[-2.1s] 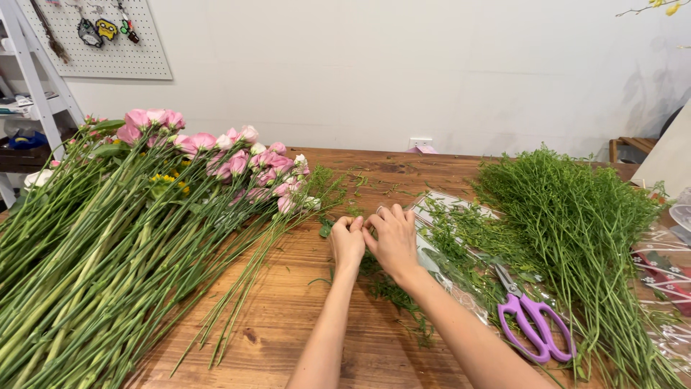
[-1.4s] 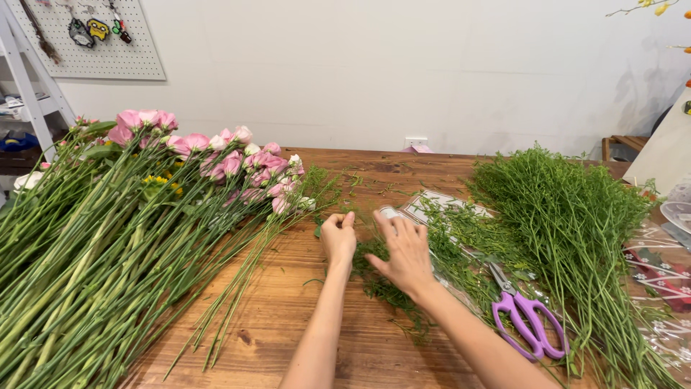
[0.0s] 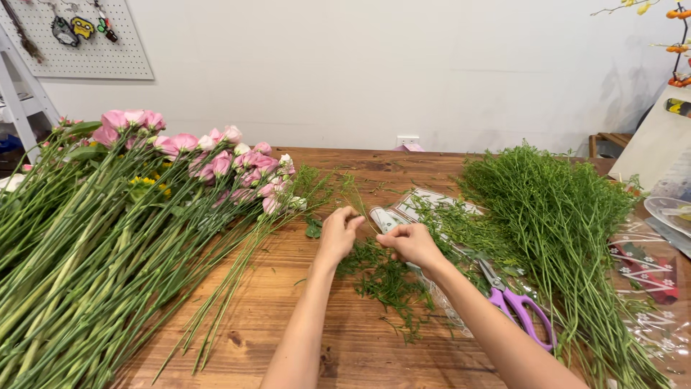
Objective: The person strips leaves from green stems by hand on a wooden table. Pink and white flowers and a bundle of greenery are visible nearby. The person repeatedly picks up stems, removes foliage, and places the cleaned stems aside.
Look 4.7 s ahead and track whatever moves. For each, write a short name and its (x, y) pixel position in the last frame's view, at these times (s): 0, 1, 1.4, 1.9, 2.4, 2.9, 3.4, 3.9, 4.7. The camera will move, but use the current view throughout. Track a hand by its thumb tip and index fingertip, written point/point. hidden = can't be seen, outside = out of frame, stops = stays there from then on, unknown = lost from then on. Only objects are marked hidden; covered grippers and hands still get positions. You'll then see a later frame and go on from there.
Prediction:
thin green stem with wispy tips: (379, 233) (380, 245) (379, 245) (398, 221) (412, 244) (446, 202) (410, 244) (407, 267) (402, 273)
left hand: (365, 216)/(362, 220) (344, 228)/(341, 224) (350, 227)/(353, 228) (382, 211)/(388, 216) (398, 242)/(394, 258) (375, 238)/(360, 222) (373, 224)/(367, 220) (359, 238)/(364, 243) (380, 251)/(380, 254)
right hand: (380, 240)/(382, 243) (388, 248)/(389, 251) (383, 249)/(384, 254) (388, 195)/(387, 203) (415, 201)/(410, 209) (441, 191)/(436, 199) (410, 243)/(406, 252) (404, 260)/(400, 270) (401, 267)/(398, 278)

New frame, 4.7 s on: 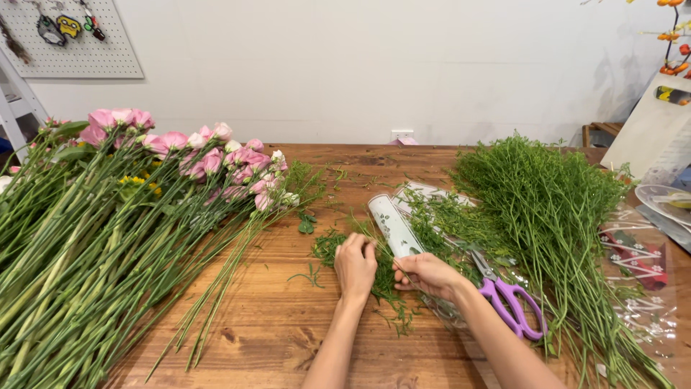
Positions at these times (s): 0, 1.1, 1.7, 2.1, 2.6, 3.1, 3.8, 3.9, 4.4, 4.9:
left hand: (373, 244)/(373, 247) (336, 234)/(346, 243) (350, 242)/(349, 232) (354, 248)/(355, 233) (352, 246)/(356, 238) (334, 244)/(339, 234) (361, 243)/(354, 238) (358, 243)/(353, 239) (345, 241)/(345, 243) (368, 247)/(366, 247)

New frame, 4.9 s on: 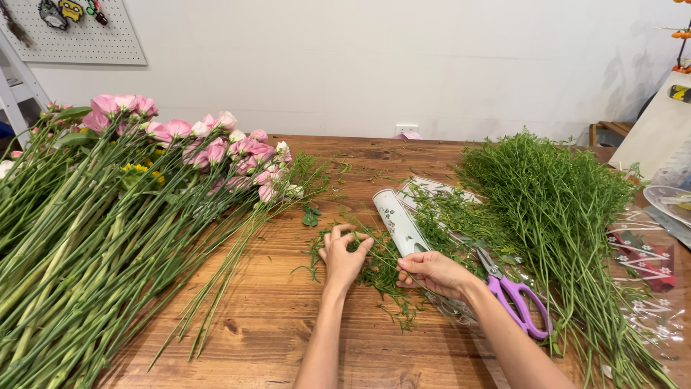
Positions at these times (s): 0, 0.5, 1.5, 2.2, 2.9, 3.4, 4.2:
thin green stem with wispy tips: (398, 266) (397, 268) (432, 229) (468, 217) (451, 239) (404, 211) (262, 214)
left hand: (372, 241)/(369, 241) (347, 233)/(345, 233) (426, 221)/(425, 219) (315, 225)/(318, 228) (446, 272)/(442, 263) (412, 206)/(413, 207) (252, 203)/(254, 200)
right hand: (400, 261)/(397, 267) (398, 263)/(395, 269) (429, 181)/(421, 187) (493, 189)/(483, 193) (499, 185)/(489, 185) (412, 215)/(407, 214) (276, 261)/(277, 256)

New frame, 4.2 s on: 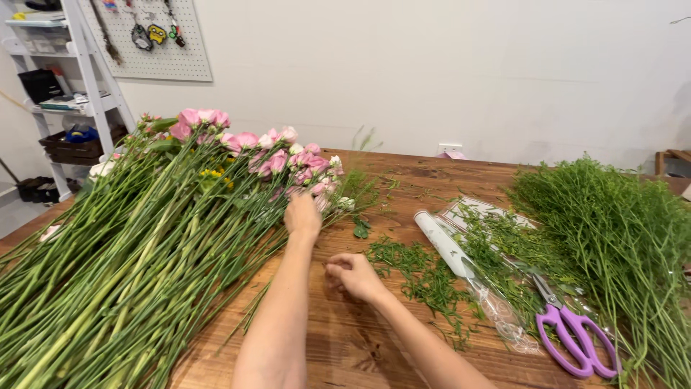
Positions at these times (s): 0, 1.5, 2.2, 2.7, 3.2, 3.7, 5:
long leafy green stem: hidden (609, 265) (449, 261) (435, 261) (436, 260) (444, 260) (491, 269)
left hand: (308, 210)/(309, 207) (584, 237)/(589, 253) (445, 210)/(453, 218) (429, 230)/(433, 243) (426, 235)/(423, 237) (408, 217)/(410, 222) (426, 265)/(430, 264)
right hand: (326, 267)/(326, 262) (621, 253)/(620, 255) (452, 244)/(439, 251) (435, 258)/(427, 264) (435, 254)/(431, 266) (468, 282)/(462, 299) (493, 248)/(492, 251)

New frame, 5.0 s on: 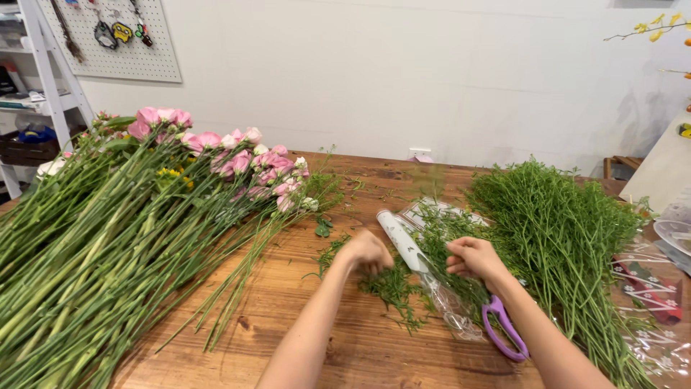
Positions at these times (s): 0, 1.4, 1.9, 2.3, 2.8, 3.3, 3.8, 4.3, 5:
long leafy green stem: (447, 265) (400, 255) (396, 241) (394, 261) (403, 280) (403, 280) (404, 280) (372, 285) (382, 304)
left hand: (387, 262)/(391, 261) (394, 225)/(391, 228) (392, 218)/(393, 224) (377, 228)/(377, 236) (361, 227)/(361, 243) (388, 234)/(387, 237) (394, 235)/(392, 237) (351, 220)/(352, 227) (373, 232)/(372, 235)
right hand: (448, 245)/(448, 248) (392, 253)/(394, 247) (386, 232)/(383, 229) (388, 258)/(383, 260) (396, 256)/(393, 252) (398, 241)/(397, 241) (387, 249)/(386, 250) (370, 277)/(367, 275) (372, 306)/(375, 309)

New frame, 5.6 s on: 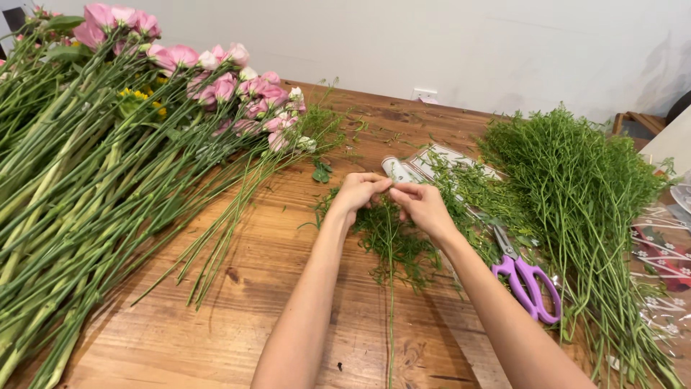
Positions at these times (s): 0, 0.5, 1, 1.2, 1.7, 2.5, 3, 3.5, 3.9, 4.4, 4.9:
long leafy green stem: (390, 249) (390, 248) (368, 248) (383, 249) (377, 256) (405, 251) (406, 259) (396, 258) (395, 257) (399, 252) (401, 256)
left hand: (390, 182)/(389, 182) (388, 182)/(384, 183) (375, 172)/(371, 174) (364, 171)/(356, 178) (394, 171)/(381, 171) (396, 183)/(387, 190) (398, 194)/(391, 198) (374, 180)/(370, 183) (383, 174)/(372, 180) (388, 174)/(384, 181) (402, 175)/(397, 185)
right hand: (390, 193)/(389, 187) (384, 200)/(384, 199) (379, 209)/(379, 206) (387, 198)/(390, 192) (390, 197)/(389, 194) (409, 192)/(403, 188) (393, 204)/(386, 202) (400, 242)/(397, 240) (399, 234)/(394, 231) (404, 217)/(414, 208) (396, 197)/(394, 200)

